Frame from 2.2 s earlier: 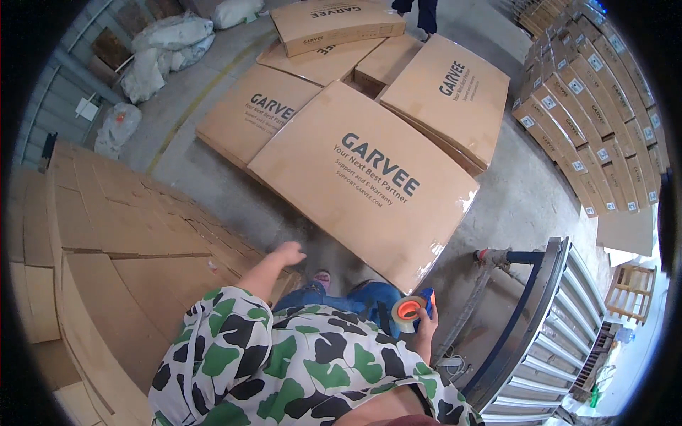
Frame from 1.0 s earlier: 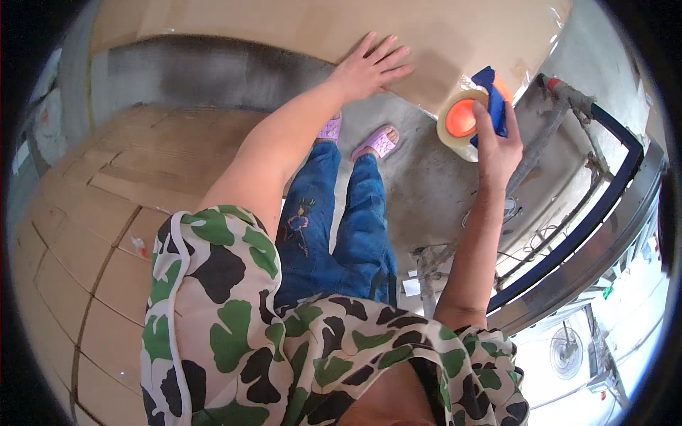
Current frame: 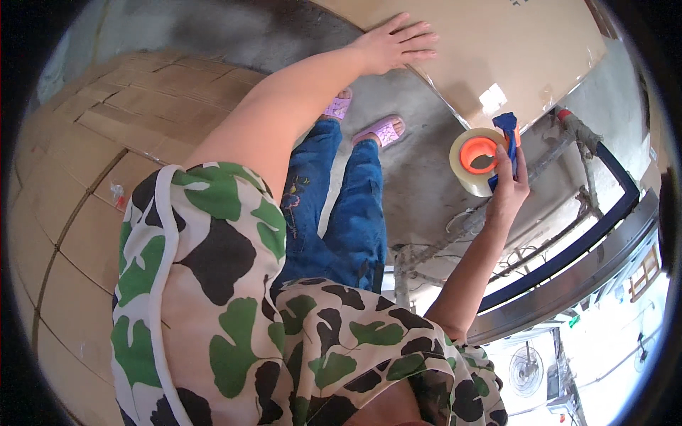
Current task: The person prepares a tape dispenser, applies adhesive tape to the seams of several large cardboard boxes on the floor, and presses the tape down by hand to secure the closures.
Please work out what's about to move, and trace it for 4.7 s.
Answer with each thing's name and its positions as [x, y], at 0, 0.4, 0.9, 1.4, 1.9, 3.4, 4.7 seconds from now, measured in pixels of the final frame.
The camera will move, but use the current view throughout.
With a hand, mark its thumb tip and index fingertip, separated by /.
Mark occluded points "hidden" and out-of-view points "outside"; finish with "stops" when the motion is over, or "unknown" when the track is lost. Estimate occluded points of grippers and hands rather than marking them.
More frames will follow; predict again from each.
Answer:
blue and orange tape dispenser with clear tape roll: [485, 155] [514, 148] [451, 121] [403, 133] [408, 166] [345, 55] outside
left hand: [399, 63]/[432, 53] [430, 76]/[457, 70] [434, 75]/[448, 69] [422, 74]/[437, 63] [430, 112]/[450, 95] [435, 52]/[420, 48] [371, 2]/[358, 24]
right hand: [506, 149]/[513, 144] [532, 140]/[542, 137] [451, 105]/[481, 112] [396, 126]/[424, 126] [409, 159]/[426, 145] [327, 88]/[326, 78] outside

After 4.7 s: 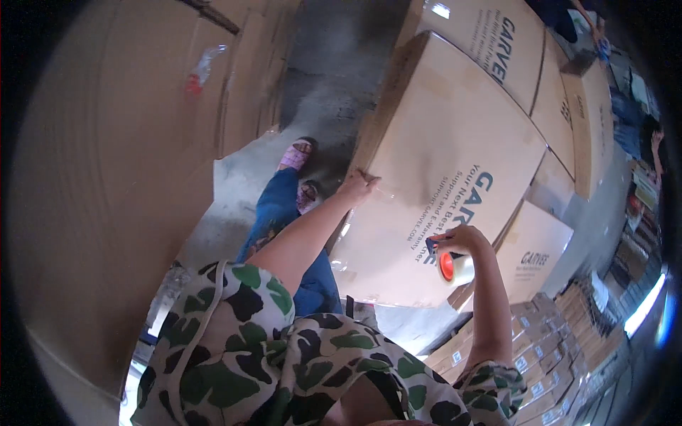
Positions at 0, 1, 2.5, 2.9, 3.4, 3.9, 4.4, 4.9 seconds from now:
blue and orange tape dispenser with clear tape roll: [450, 263] [419, 81] [408, 179] [396, 118] [411, 94] [317, 255] [306, 297] [304, 315]
left hand: [377, 180]/[354, 168] [406, 152]/[389, 130] [411, 145]/[407, 143] [423, 30]/[423, 27] [437, 43]/[428, 19] [402, 143]/[394, 107] [352, 243]/[353, 217] [298, 271]/[304, 269]
right hand: [439, 254]/[439, 237] [383, 93]/[385, 89] [386, 199]/[420, 177] [373, 132]/[408, 114] [384, 95]/[395, 97] [294, 260]/[318, 250] [290, 300]/[309, 295] [296, 310]/[304, 313]

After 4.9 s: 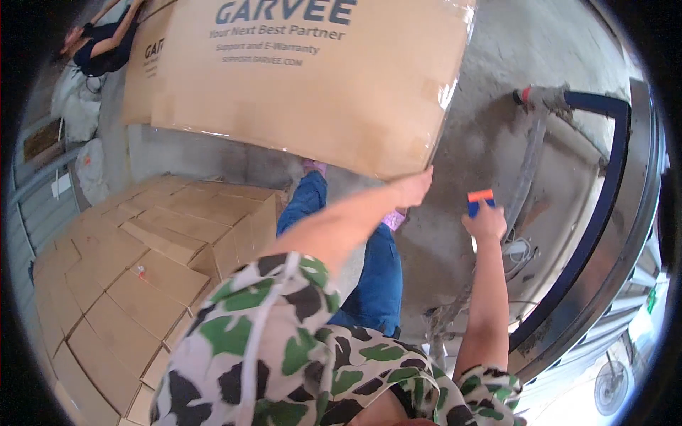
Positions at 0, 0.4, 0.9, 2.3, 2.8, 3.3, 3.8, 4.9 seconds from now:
blue and orange tape dispenser with clear tape roll: [482, 207] [428, 252] [280, 158] [144, 81] [158, 79] [132, 61] [150, 36] outside
left hand: [409, 197]/[414, 187] [307, 159]/[318, 119] [197, 115]/[196, 127] [163, 97]/[164, 102] [160, 109]/[161, 111] [176, 73]/[192, 76] [170, 48]/[174, 59] [170, 50]/[175, 60]
right hand: [466, 218]/[481, 205] [430, 247]/[442, 227] [269, 144]/[289, 117] [144, 90]/[152, 84] [153, 95]/[167, 86] [125, 56]/[138, 51] [149, 49]/[157, 45] [155, 5]/outside

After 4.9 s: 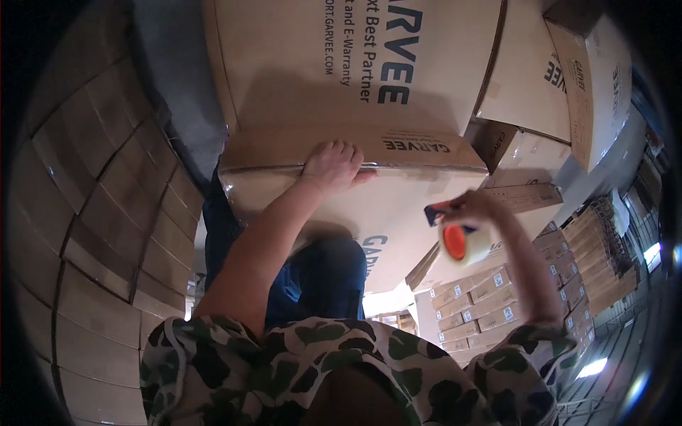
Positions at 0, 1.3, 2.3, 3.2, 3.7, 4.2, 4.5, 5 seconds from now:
blue and orange tape dispenser with clear tape roll: [459, 236] [346, 301] hidden hidden [310, 122] [295, 155] [186, 226] [198, 300]
left hand: [371, 174]/[355, 150] [164, 159]/[155, 129] [135, 171]/[133, 158] [118, 138]/[117, 117] [76, 55]/[82, 50] unknown
right hand: [444, 226]/[446, 210] [357, 300]/[353, 295] [308, 306]/[316, 296] [332, 267]/[354, 252] [296, 117]/[336, 106] [291, 140]/[327, 150] [171, 223]/[213, 230] [191, 325]/[260, 301]

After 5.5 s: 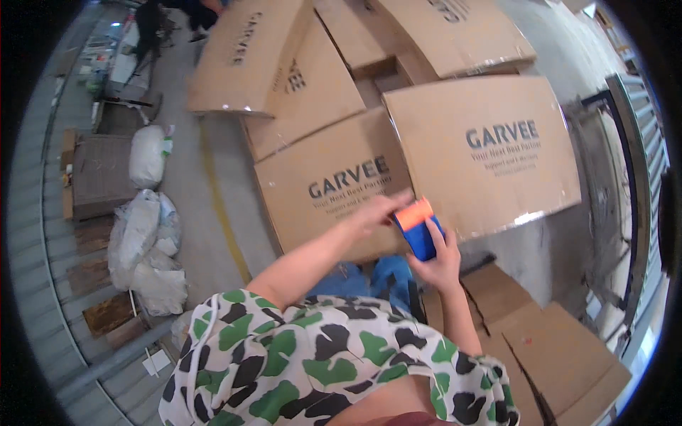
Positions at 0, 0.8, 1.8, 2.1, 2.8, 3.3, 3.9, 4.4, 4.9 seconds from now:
blue and orange tape dispenser with clear tape roll: [420, 229] [394, 234] [392, 150] [389, 134] [421, 291] [426, 253] [381, 278] [421, 261] [384, 246]
left hand: [408, 193]/[413, 215] [389, 210]/[385, 214] [388, 79]/[376, 74] [376, 84]/[367, 68] [389, 112]/[378, 96] [413, 215]/[398, 197] [408, 241]/[411, 239] [409, 222]/[430, 226] [408, 221]/[427, 222]
right hand: [413, 256]/[430, 220] [383, 259]/[395, 227] [388, 135]/[394, 132] [371, 143]/[373, 136] [410, 302]/[423, 285] [419, 257]/[426, 256] [389, 288]/[386, 279] [432, 266]/[429, 260] [383, 251]/[395, 240]

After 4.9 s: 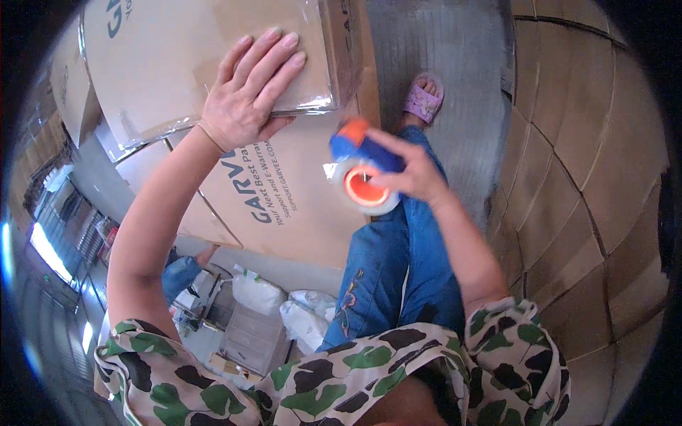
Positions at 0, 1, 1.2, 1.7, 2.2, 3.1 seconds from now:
blue and orange tape dispenser with clear tape roll: [365, 169] [391, 224] [386, 212] [300, 213] [169, 134] [178, 131]
left hand: [293, 111]/[298, 54] [206, 114]/[222, 98] [167, 109]/[192, 99] [123, 129]/[131, 128] [124, 129]/[138, 121] [119, 134]/[133, 127]
right hand: [377, 179]/[369, 131] [393, 227]/[400, 184] [387, 216]/[396, 164] [303, 231]/[296, 164] [137, 135]/[171, 88] [162, 131]/[168, 94]

